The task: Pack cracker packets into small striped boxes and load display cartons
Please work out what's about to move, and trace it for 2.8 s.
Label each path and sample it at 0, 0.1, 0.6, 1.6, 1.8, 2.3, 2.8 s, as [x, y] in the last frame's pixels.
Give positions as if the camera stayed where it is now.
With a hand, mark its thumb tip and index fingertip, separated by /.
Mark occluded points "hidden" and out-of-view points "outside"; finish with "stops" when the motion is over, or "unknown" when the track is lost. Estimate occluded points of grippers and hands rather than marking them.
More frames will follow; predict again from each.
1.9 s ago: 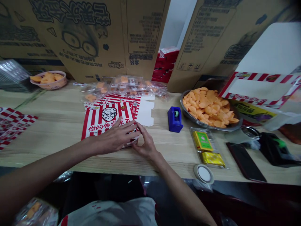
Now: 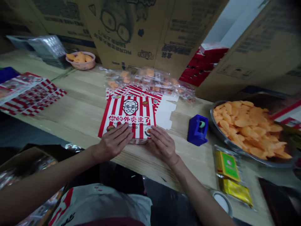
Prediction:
left hand: [125, 140]/[134, 135] [124, 139]/[131, 133] [119, 134]/[125, 128] stops
right hand: [149, 142]/[147, 134] [146, 142]/[144, 135] [175, 138]/[177, 131] [208, 136]/[205, 138] [200, 142]/[200, 145] [168, 141]/[170, 143] [128, 135]/[131, 130]

